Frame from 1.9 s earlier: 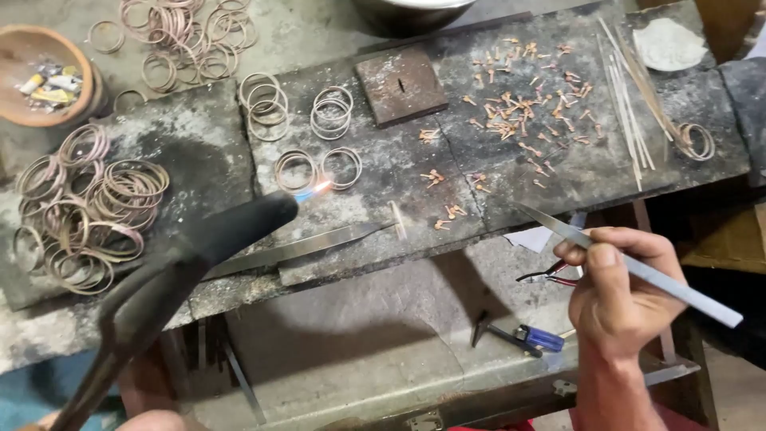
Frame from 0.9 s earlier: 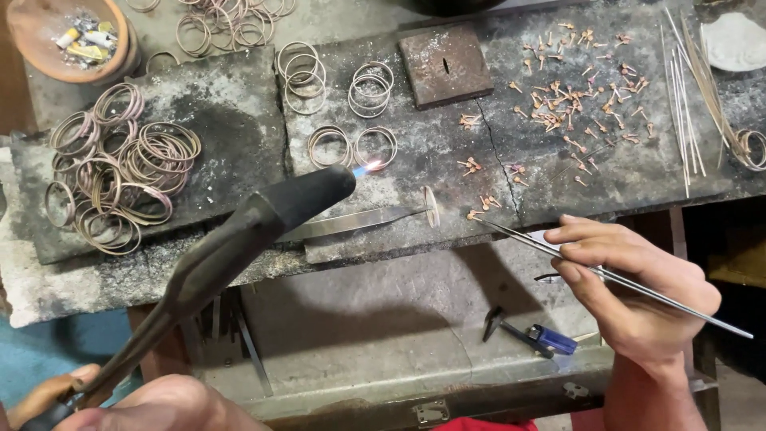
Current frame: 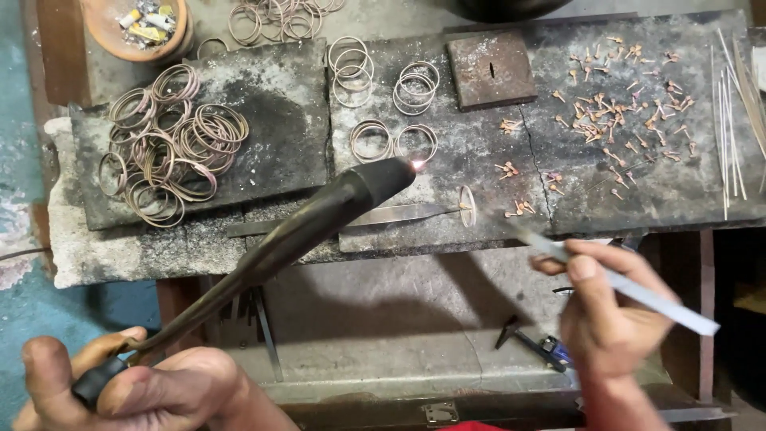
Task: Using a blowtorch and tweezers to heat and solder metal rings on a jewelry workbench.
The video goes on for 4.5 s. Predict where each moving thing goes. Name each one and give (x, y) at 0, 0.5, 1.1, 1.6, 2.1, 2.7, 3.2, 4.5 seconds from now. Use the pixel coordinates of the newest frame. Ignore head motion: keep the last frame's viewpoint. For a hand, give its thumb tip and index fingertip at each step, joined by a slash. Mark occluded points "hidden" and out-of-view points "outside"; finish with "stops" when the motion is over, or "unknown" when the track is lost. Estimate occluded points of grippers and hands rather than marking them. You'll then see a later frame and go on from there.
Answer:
gas blowtorch: (270, 256) (278, 258) (290, 262) (328, 278) (345, 270) (338, 272) (339, 279) (332, 302)
long steel tweezers: (616, 281) (564, 274) (601, 269) (594, 290) (582, 288) (583, 279) (579, 278) (573, 282)
left hand: (121, 394)/(36, 350) (129, 394)/(44, 344) (141, 387)/(62, 335) (179, 350)/(132, 294) (189, 338)/(125, 285) (185, 345)/(131, 286) (187, 353)/(124, 300) (157, 396)/(71, 340)
right hand: (574, 260)/(577, 248) (550, 266)/(551, 250) (572, 251)/(578, 245) (566, 268)/(587, 271) (558, 276)/(572, 264) (560, 268)/(570, 261) (553, 269)/(567, 258) (552, 271)/(564, 265)

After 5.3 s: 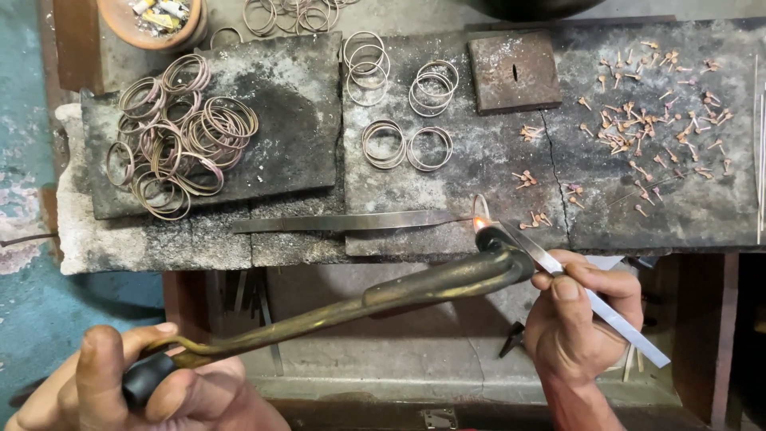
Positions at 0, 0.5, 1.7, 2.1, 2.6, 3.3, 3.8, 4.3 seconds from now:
gas blowtorch: (341, 311) (334, 312) (337, 323) (339, 329) (338, 330) (334, 338) stops
left hand: (161, 387)/(79, 329) (152, 399)/(65, 340) (174, 400)/(133, 369) (174, 399)/(139, 368) (180, 381)/(81, 367) (141, 378)/(114, 344) (148, 381)/(100, 357) (140, 378)/(135, 366)

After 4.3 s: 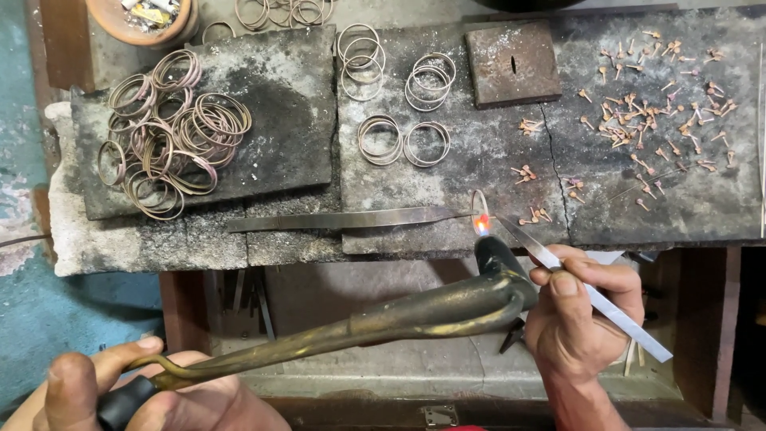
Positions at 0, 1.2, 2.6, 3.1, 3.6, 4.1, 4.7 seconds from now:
gas blowtorch: (335, 334) (307, 307) (340, 325) (340, 324) (343, 323) (347, 320) (348, 317)
left hand: (138, 377)/(132, 366) (139, 403)/(38, 359) (187, 344)/(106, 363) (189, 342)/(110, 361) (181, 382)/(112, 361) (183, 383)/(154, 368) (183, 392)/(144, 360)

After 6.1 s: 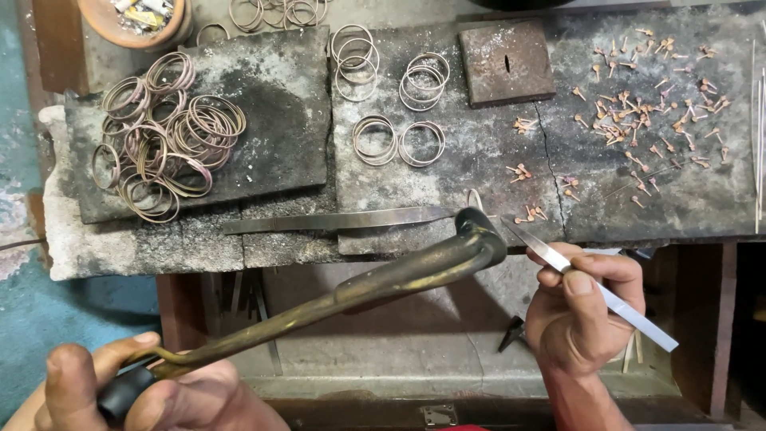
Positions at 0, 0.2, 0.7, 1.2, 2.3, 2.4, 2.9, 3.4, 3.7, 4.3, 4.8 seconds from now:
gas blowtorch: (321, 308) (333, 313) (333, 309) (171, 140) (484, 81) (484, 78) (481, 84) (478, 97) (482, 85) (470, 86) (268, 139)
long steel tweezers: (591, 285) (587, 283) (587, 282) (606, 287) (621, 295) (573, 298) (514, 331) (592, 277) (583, 263) (613, 299) outside
metal ring: (475, 201) (475, 201) (475, 201) (475, 201) (508, 193) (490, 189) (472, 213) stops
dark cross-lock tweezers: (342, 220) (342, 220) (342, 220) (342, 220) (352, 226) (354, 224) (350, 227) stops
left hand: (153, 401)/(60, 361) (173, 384)/(56, 355) (154, 400)/(54, 349) (56, 323)/(13, 303) (357, 232)/(356, 204) (358, 231)/(356, 203) (361, 228)/(356, 200) (364, 227)/(360, 201) (364, 228)/(357, 205) (380, 247)/(340, 200) (181, 312)/(125, 290)
right hand: (575, 278)/(585, 268) (571, 279)/(581, 270) (572, 277)/(582, 269) (559, 266)/(580, 251) (572, 258)/(590, 251) (543, 268)/(563, 257) (496, 298)/(509, 292) (568, 255)/(557, 247) (548, 244)/(543, 238) (584, 275)/(584, 264) (713, 248)/(737, 219)

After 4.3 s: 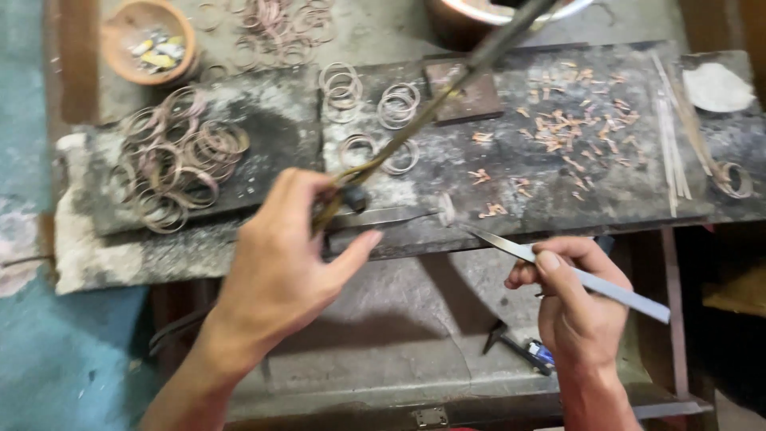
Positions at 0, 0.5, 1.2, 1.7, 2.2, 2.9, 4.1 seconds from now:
gas blowtorch: (437, 102) (279, 147) (246, 183) (269, 249) (332, 263) (336, 268) (328, 272)
long steel tweezers: (570, 274) (696, 212) (701, 124) (620, 243) (563, 255) (558, 256) (555, 257)
thin solder wire: hidden hidden hidden (521, 169) (505, 165) (510, 154) (506, 164)
left hand: (373, 235)/(338, 197) (210, 286)/(163, 268) (188, 324)/(160, 288) (136, 349)/(96, 298) (164, 344)/(123, 276) (172, 348)/(122, 276) (167, 348)/(113, 276)
right hand: (544, 256)/(544, 248) (642, 226)/(655, 201) (665, 168)/(648, 146) (561, 237)/(563, 224) (541, 254)/(555, 238) (536, 256)/(549, 243) (532, 259)/(544, 244)

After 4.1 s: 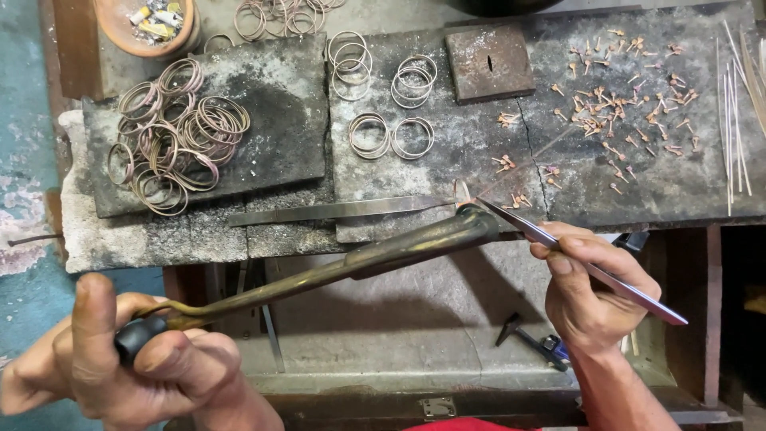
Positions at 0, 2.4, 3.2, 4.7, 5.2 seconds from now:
gas blowtorch: (326, 273) hidden (252, 236) (271, 241) (278, 241)
long steel tweezers: (582, 261) (648, 283) (630, 283) (605, 256) (591, 297)
thin solder wire: (533, 153) (626, 158) stops
tiny copper stud: hidden (507, 208) (507, 208) (522, 203) (491, 196)
right hand: (555, 262)/(570, 246) (611, 264)/(636, 246) (590, 268)/(600, 258) (601, 262)/(604, 247) (577, 281)/(581, 272)

